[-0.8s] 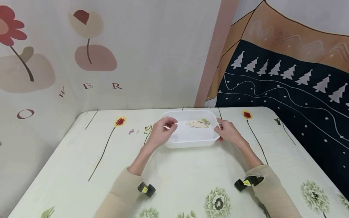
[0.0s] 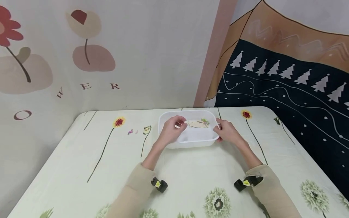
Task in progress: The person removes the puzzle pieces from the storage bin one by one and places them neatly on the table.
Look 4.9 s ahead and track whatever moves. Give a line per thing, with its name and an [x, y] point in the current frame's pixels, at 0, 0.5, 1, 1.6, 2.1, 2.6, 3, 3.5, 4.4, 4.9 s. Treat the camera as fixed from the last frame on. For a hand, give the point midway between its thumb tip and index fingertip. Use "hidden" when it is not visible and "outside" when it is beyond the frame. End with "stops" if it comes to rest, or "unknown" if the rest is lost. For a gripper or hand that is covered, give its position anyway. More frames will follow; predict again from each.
large yellow and blue puzzle piece: [197, 125] [197, 125] [197, 125] [198, 126] [196, 128] [194, 123] [191, 113] [187, 107] [179, 108] [169, 111]
left hand: [181, 123] [187, 120] [189, 123] [189, 126] [187, 132] [186, 126] [183, 119] [180, 113] [174, 114] [162, 117]

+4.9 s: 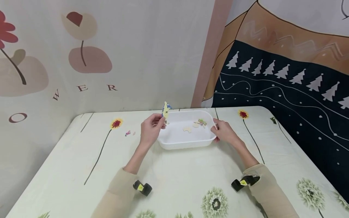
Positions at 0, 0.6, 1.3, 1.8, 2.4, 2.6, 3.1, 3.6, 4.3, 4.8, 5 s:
large yellow and blue puzzle piece: [166, 112] [148, 118] [129, 119] [119, 127] [118, 130] [118, 131] stops
left hand: [159, 118] [142, 124] [121, 124] [111, 131] [109, 136] [108, 136] [106, 136] [106, 135] [114, 128] [127, 127] [130, 126]

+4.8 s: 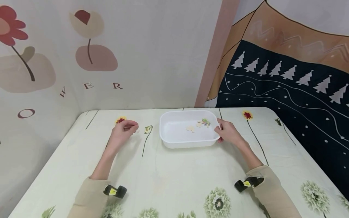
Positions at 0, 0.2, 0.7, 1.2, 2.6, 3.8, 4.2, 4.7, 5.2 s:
small red puzzle piece: [191, 128] [191, 128] [191, 128] [191, 128] [191, 128] [190, 130] [192, 129] [191, 125] [189, 119]
left hand: [132, 126] [135, 124] [148, 125] [165, 129] [189, 124] [186, 133] [189, 129] [187, 123] [185, 120]

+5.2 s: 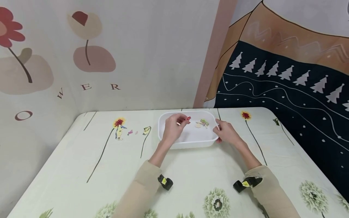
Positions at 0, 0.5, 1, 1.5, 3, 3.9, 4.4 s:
small red puzzle piece: [188, 120] [181, 118] [172, 118] [159, 121] [115, 127] [108, 134] [108, 133]
left hand: [184, 121] [178, 120] [167, 119] [153, 122] [106, 125] [98, 133] [97, 133]

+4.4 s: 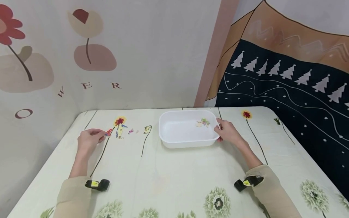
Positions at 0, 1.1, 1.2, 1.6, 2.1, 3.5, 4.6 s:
left hand: [98, 132] [122, 125] [126, 125] [138, 126] [151, 127] [188, 120] [195, 124]

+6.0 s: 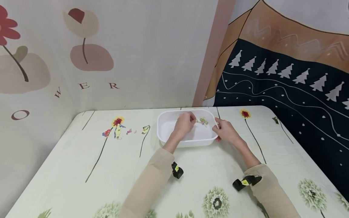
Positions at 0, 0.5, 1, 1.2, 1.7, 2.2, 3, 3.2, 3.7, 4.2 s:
small pale yellow puzzle piece: [196, 122] [189, 118] [178, 116] [171, 116] [152, 118] [129, 120] [99, 131] [96, 132] stops
left hand: [190, 120] [184, 117] [171, 115] [164, 115] [145, 116] [121, 119] [89, 130] [86, 132] [84, 134] [85, 130]

